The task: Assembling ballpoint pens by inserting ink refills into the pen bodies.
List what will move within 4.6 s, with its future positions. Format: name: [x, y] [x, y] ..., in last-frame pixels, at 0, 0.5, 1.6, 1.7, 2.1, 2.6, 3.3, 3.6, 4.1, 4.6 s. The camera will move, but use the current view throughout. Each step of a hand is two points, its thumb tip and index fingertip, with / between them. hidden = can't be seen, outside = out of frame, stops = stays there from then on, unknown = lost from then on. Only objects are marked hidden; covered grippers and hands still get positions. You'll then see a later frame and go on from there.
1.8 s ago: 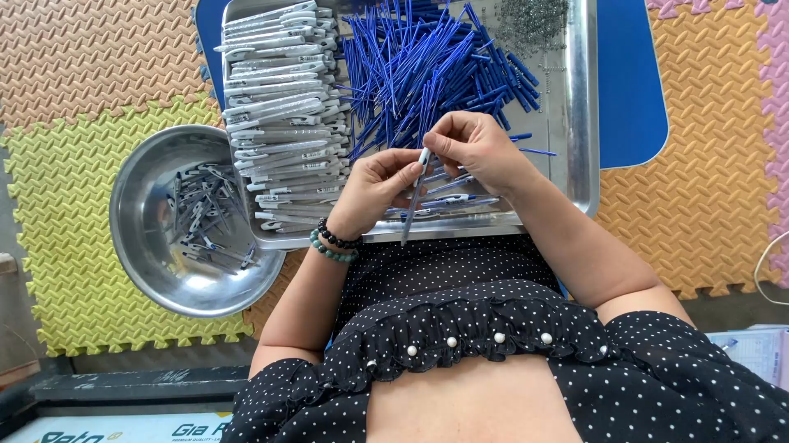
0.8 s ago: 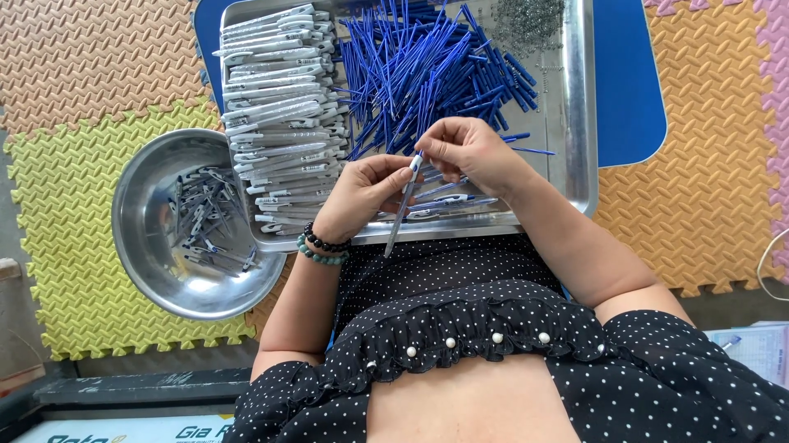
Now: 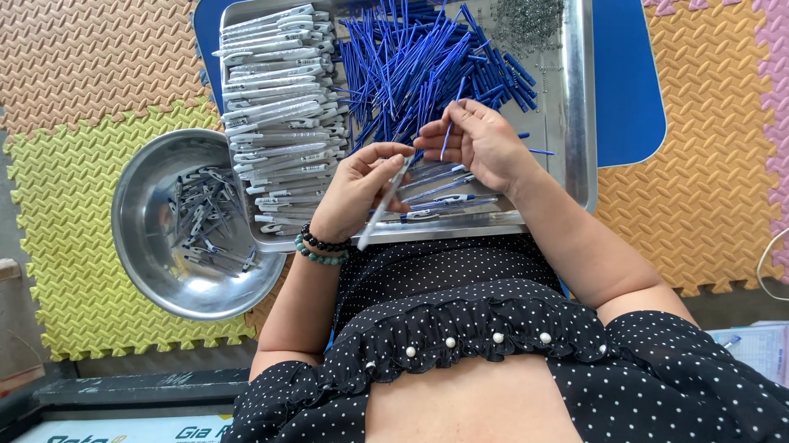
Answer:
white and clear pen body: [385, 203] [380, 191] [278, 137] [283, 138] hidden hidden hidden hidden hidden hidden
white and clear pen body: hidden hidden [408, 207] [408, 207] [403, 204] [422, 159] [404, 166] [406, 168] [408, 169] [409, 188]
blue ink refill: [451, 119] [426, 164] [572, 13] [571, 13] [543, 28] [480, 102] [450, 140] [452, 143] [441, 173] hidden
dark blue pen plunger: hidden hidden hidden hidden hidden [381, 152] [380, 121] [384, 122] [388, 120] [414, 135]
left hand: [397, 159]/[404, 149] [396, 161]/[402, 158] [242, 138]/[225, 128] [251, 134]/[232, 121] [393, 179]/[394, 168] [399, 167]/[389, 145] [379, 136]/[390, 116] [384, 140]/[390, 119] [389, 139]/[390, 120] [405, 160]/[411, 145]
right hand: [456, 100]/[449, 120] [421, 150]/[415, 153] [557, 29]/[561, 14] [552, 27]/[560, 15] [520, 49]/[515, 61] [447, 124]/[454, 113] [411, 161]/[418, 150] [411, 161]/[418, 152] [409, 163]/[406, 160] [419, 135]/[422, 139]

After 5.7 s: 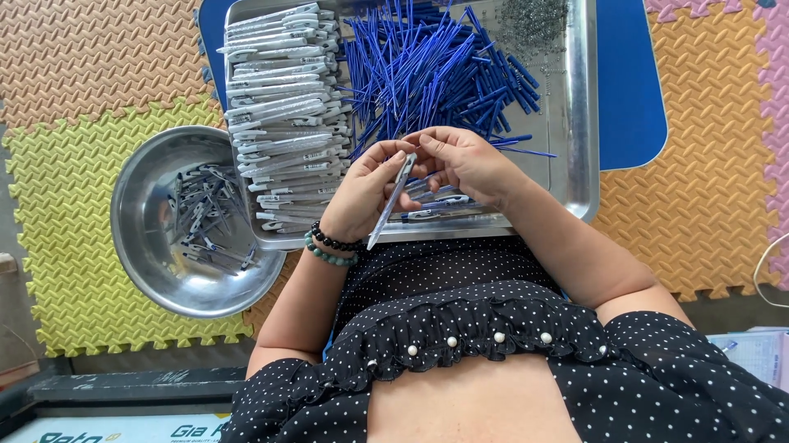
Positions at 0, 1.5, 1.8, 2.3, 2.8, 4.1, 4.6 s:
white and clear pen body: [392, 201] [351, 166] [260, 135] [282, 134] hidden hidden hidden
white and clear pen body: hidden [435, 202] [435, 202] [435, 202] [435, 202] [442, 199] [413, 158]
blue ink refill: [417, 150] [477, 105] [576, 35] [599, 31] [610, 31] [622, 26] [572, 50]
left hand: [396, 152]/[407, 145] [349, 151]/[360, 131] [258, 130]/[252, 129] [287, 123]/[284, 121] [419, 183]/[422, 182] [444, 206]/[440, 199] [417, 160]/[419, 136]
right hand: [424, 133]/[408, 139] [481, 94]/[462, 98] [559, 34]/[551, 21] [573, 26]/[588, 30] [594, 22]/[603, 25] [603, 20]/[591, 27] [521, 62]/[537, 54]

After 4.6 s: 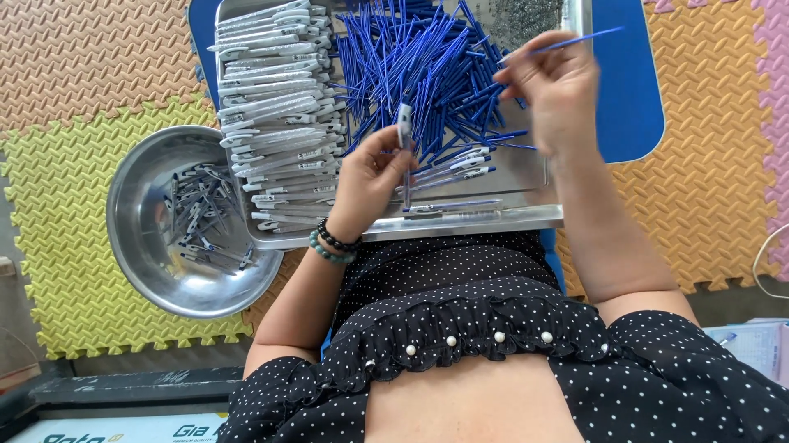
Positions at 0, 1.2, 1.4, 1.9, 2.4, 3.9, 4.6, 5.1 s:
white and clear pen body: [406, 158] [411, 160] [409, 160] [419, 190] [406, 203] [393, 194] [268, 124] [262, 129]
blue ink refill: [562, 44] [446, 159] [451, 130] hidden hidden hidden hidden hidden
blue ink refill: hidden hidden hidden hidden hidden [461, 104] [609, 13] [609, 11]
dark blue pen plunger: hidden hidden hidden [429, 139] [460, 105] hidden hidden hidden
left hand: [410, 159]/[412, 134] [415, 160]/[401, 130] [410, 158]/[399, 128] [424, 196]/[426, 162] [410, 209]/[418, 177] [399, 189]/[394, 142] [250, 118]/[228, 114] [311, 133]/[305, 128]
right hand: [511, 57]/[527, 49] [412, 153]/[416, 151] [417, 141]/[427, 106] [426, 133]/[432, 138] [480, 74]/[466, 76] [464, 101]/[456, 102] [595, 9]/[594, 12] [608, 6]/[603, 0]

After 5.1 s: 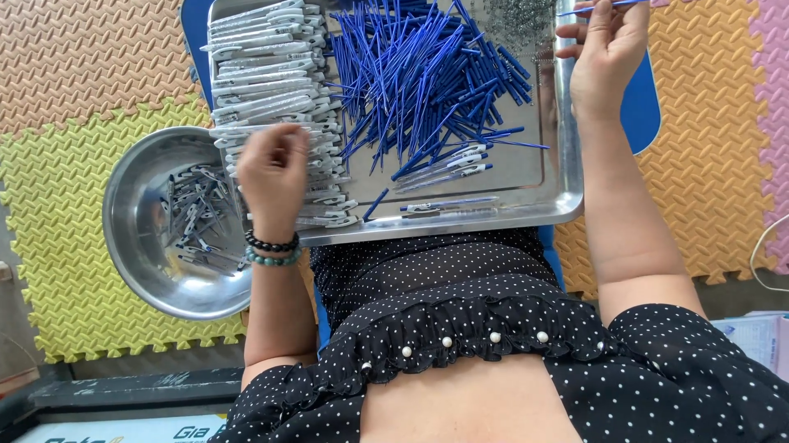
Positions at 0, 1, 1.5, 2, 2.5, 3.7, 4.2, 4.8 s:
white and clear pen body: [449, 204] [396, 159] [399, 167] [399, 166] [402, 167] [391, 203] [379, 193] [373, 211]
blue ink refill: [604, 6] [524, 57] [436, 131] [436, 134] [429, 172] hidden hidden hidden
dark blue pen plunger: hidden [364, 141] [377, 123] [377, 122] hidden [449, 96] hidden hidden
left hand: [306, 133]/[300, 128] [385, 153]/[386, 140] [377, 137]/[384, 123] [377, 140]/[383, 123] [381, 139]/[383, 126] [395, 171]/[406, 156] [384, 154]/[392, 150] [385, 166]/[394, 162]
right hand: [603, 0]/outside [483, 79]/[489, 70] [402, 152]/[402, 142] [404, 152]/[408, 145] [404, 163]/[400, 157] [471, 69]/[458, 71] [413, 137]/[396, 138] [411, 148]/[406, 138]

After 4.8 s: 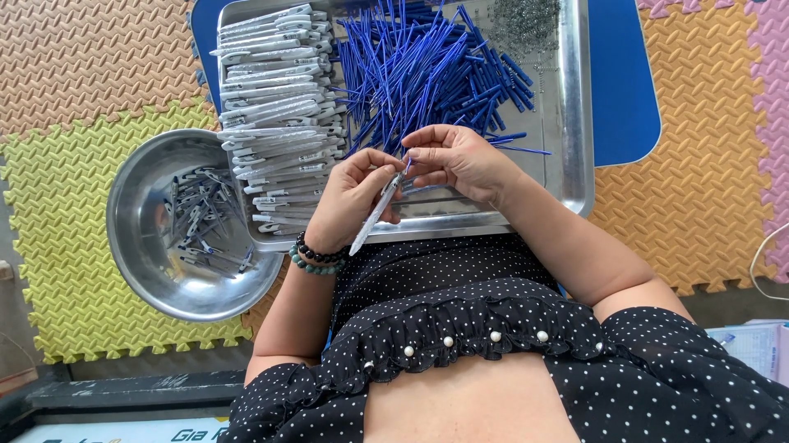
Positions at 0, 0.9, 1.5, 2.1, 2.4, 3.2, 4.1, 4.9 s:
white and clear pen body: [376, 213] [258, 117] [267, 119] hidden hidden hidden hidden hidden
white and clear pen body: hidden hidden hidden hidden [442, 179] [435, 180] [400, 162] [395, 157]
blue ink refill: [408, 165] [550, 26] [554, 20] [531, 35] [498, 61] [513, 75] [450, 134] [443, 134]
left hand: [388, 168]/[397, 164] [204, 119]/[188, 111] [237, 117]/[222, 112] [280, 129]/[240, 103] [449, 206]/[447, 195] [423, 186]/[428, 181] [405, 170]/[402, 130] [402, 163]/[392, 127]
right hand: [415, 151]/[409, 141] [528, 47]/[532, 32] [546, 32]/[571, 19] [513, 63]/[537, 19] [477, 80]/[479, 79] [473, 92]/[480, 87] [401, 151]/[409, 142] [399, 141]/[403, 130]

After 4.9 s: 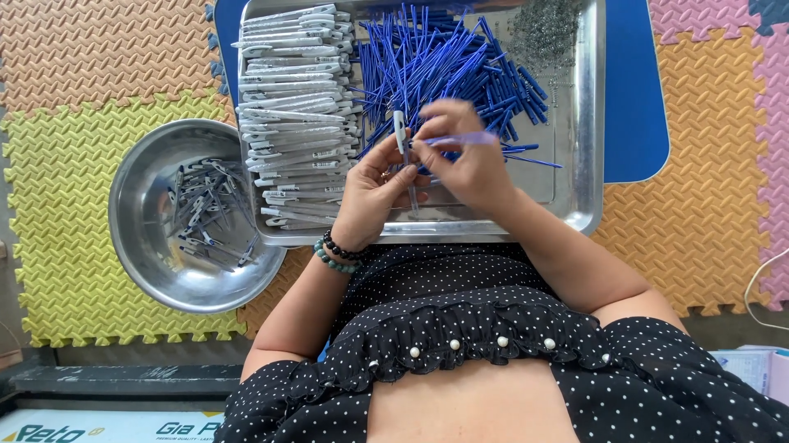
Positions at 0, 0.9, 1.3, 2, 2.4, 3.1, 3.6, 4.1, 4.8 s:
white and clear pen body: [406, 160] [419, 192] [410, 183] [386, 199] [377, 203] [295, 148] hidden hidden hidden
white and clear pen body: hidden hidden hidden hidden hidden [447, 176] [454, 173] [446, 165] [417, 162]
blue ink refill: hidden hidden hidden [435, 134] [445, 126] [620, 28] [628, 27] [603, 54] [470, 131]
left hand: [412, 167]/[404, 131] [420, 207]/[432, 172] [411, 187]/[407, 136] [390, 184]/[402, 179] [380, 188]/[392, 187] [298, 148]/[293, 145] [451, 187]/[454, 183] [441, 177]/[448, 163] [413, 168]/[417, 134]
right hand: [412, 144]/[417, 134] [475, 82]/[459, 83] [464, 100]/[461, 81] [454, 115]/[438, 106] [453, 120]/[438, 121] [599, 32]/[595, 31] [606, 30]/[600, 31] [556, 59]/[573, 50] [425, 147]/[433, 138]

